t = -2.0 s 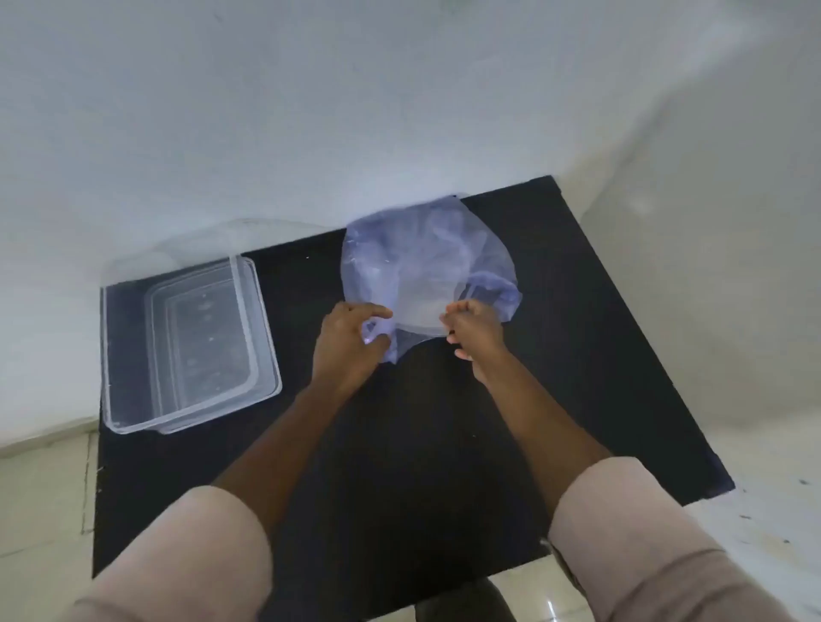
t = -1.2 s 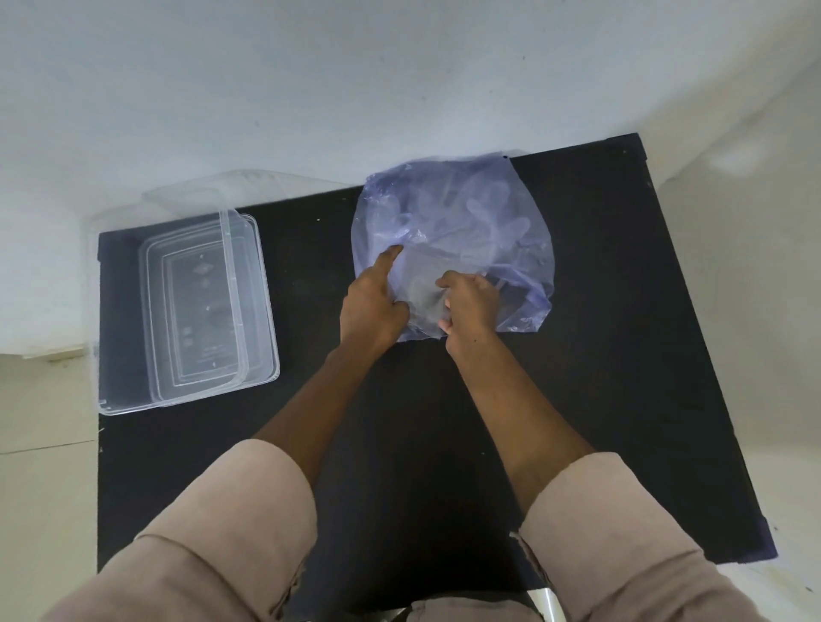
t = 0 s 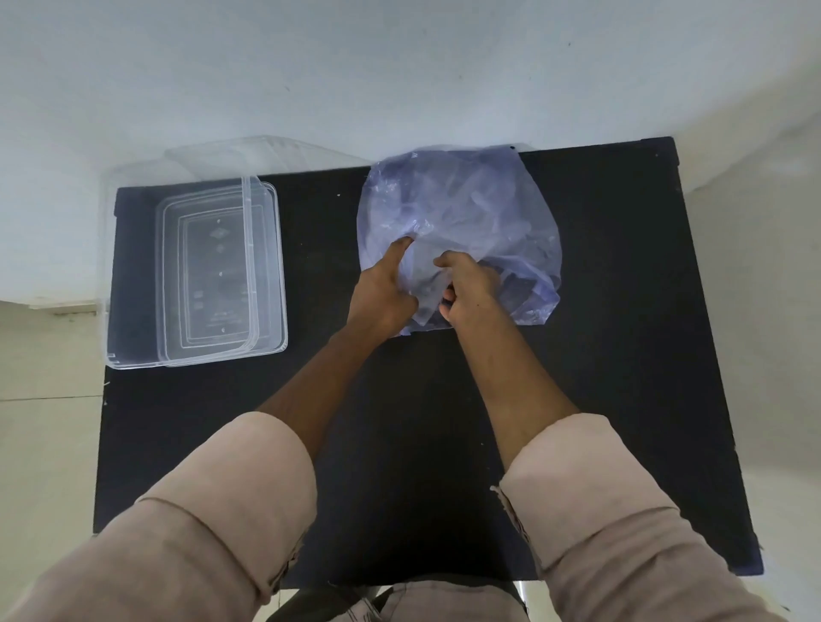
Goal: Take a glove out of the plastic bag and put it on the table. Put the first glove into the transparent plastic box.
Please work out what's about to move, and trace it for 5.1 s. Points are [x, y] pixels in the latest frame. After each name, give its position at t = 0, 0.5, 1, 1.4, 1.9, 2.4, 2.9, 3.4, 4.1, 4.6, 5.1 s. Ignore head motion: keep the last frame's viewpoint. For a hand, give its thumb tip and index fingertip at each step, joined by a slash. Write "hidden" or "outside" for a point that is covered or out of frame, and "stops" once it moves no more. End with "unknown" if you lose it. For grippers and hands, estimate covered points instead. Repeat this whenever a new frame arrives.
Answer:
clear plastic glove: [452, 244] [447, 278] [420, 425] [344, 487] [333, 507] [337, 493] [336, 498] [338, 496] [336, 496] [364, 501] [358, 507]
clear plastic glove: hidden hidden [445, 402] [382, 450] stops
purple plastic bag: [459, 230] [451, 229] [435, 254] stops
left hand: [411, 294]/[410, 232] [401, 281]/[393, 217] [362, 380]/[356, 335] [261, 499]/[279, 496] [284, 538]/[288, 539] [272, 522]/[288, 528] [281, 518]/[294, 526] [284, 515]/[292, 518] [328, 600]/[315, 524] [322, 612]/[309, 525] [285, 554]/[269, 467]
right hand: [430, 255]/[446, 261] [462, 288]/[464, 285] [433, 459]/[429, 454] [369, 509]/[365, 517] [328, 549]/[363, 517] [310, 539]/[319, 534] [308, 548]/[309, 543] [314, 548]/[318, 544] [328, 528]/[342, 518] [377, 454]/[375, 448] [333, 468]/[340, 461]

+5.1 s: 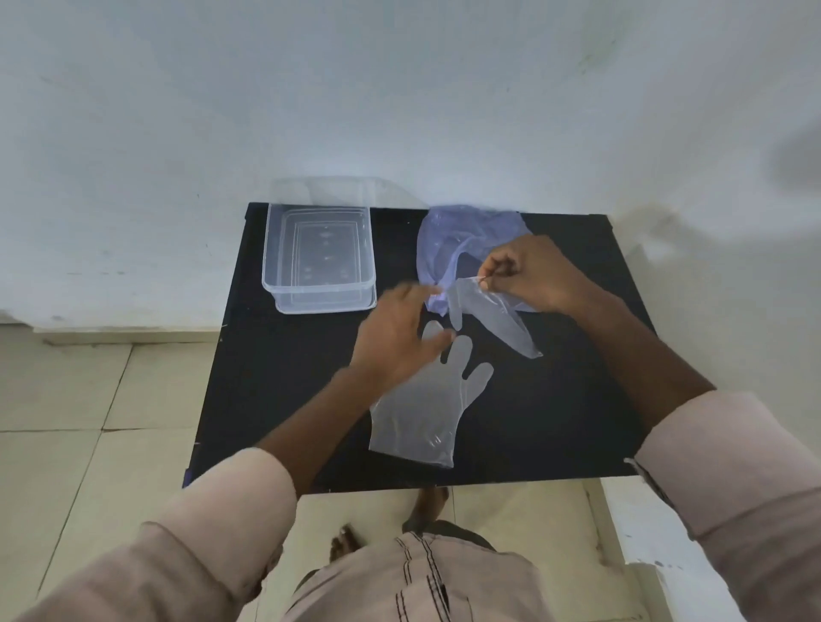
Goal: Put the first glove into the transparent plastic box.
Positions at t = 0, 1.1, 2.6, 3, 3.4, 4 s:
clear plastic glove: [493, 312] [441, 288] [346, 194] [314, 161] [314, 146] [326, 234]
left hand: [457, 328]/[443, 289] [383, 271]/[386, 256] [298, 126]/[306, 138] [268, 97]/[274, 102] [268, 120]/[277, 129] [294, 236]/[296, 253]
right hand: [484, 283]/[484, 284] [475, 250]/[471, 257] [361, 130]/[356, 136] [333, 103]/[323, 104] [336, 131]/[331, 140] [345, 252]/[345, 255]

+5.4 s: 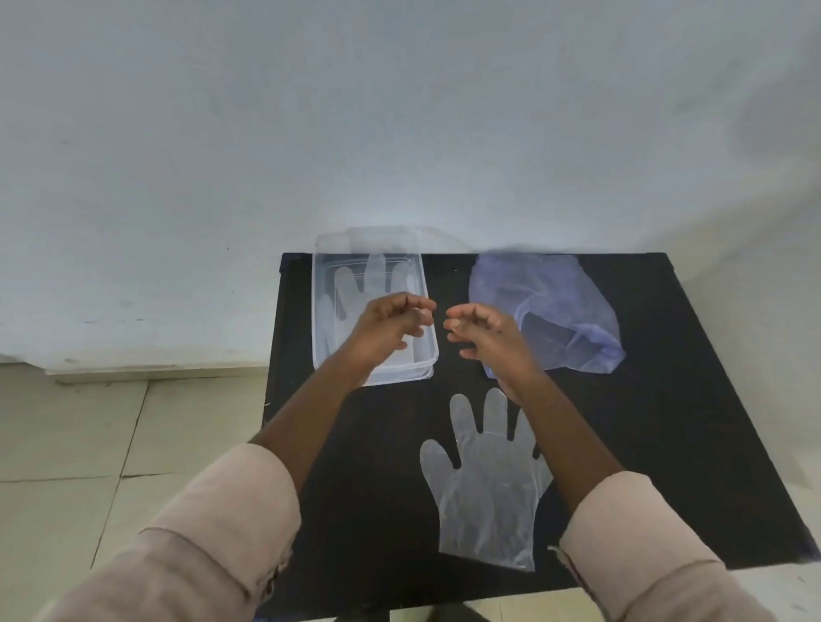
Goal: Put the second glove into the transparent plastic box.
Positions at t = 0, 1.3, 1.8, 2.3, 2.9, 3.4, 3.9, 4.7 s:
clear plastic glove: [490, 485] [480, 467] [476, 465] [481, 453] [489, 453] [486, 435] [449, 383] [366, 201]
left hand: [427, 318]/[437, 315] [462, 541]/[471, 536] [457, 540]/[459, 528] [463, 515]/[462, 511] [482, 494]/[483, 492] [464, 408]/[465, 410] [394, 335]/[402, 342] [321, 138]/[329, 138]
right hand: [456, 323]/[450, 318] [526, 531]/[532, 527] [513, 530]/[534, 515] [536, 507]/[539, 501] [561, 486]/[559, 478] [556, 408]/[555, 415] [484, 335]/[482, 342] [408, 140]/[405, 140]

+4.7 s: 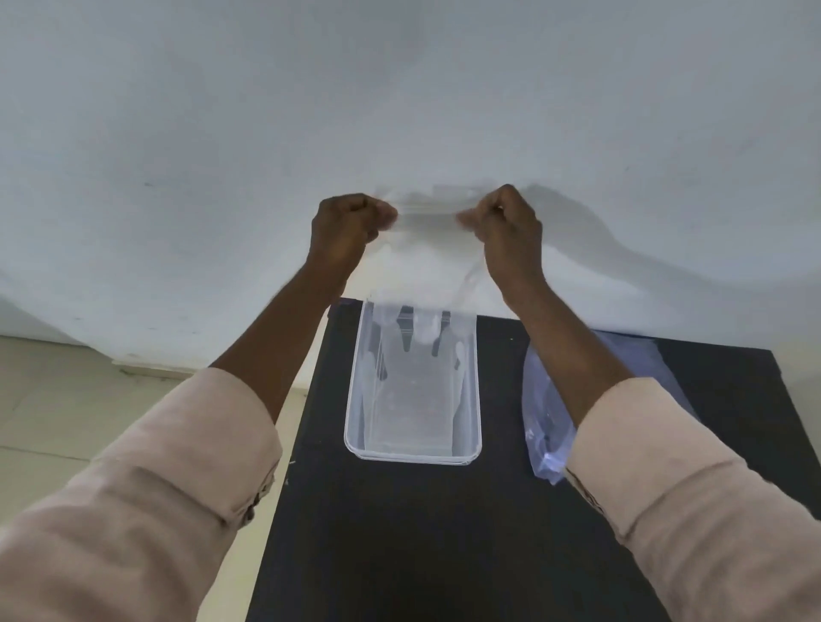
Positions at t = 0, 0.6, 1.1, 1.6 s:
clear plastic glove: [426, 263] [418, 328] [415, 365] [418, 388]
left hand: [388, 214]/[396, 215] [385, 364]/[385, 369] [389, 404]/[381, 402] [393, 400]/[381, 401]
right hand: [483, 220]/[479, 221] [459, 361]/[454, 373] [448, 401]/[444, 400] [451, 415]/[445, 420]

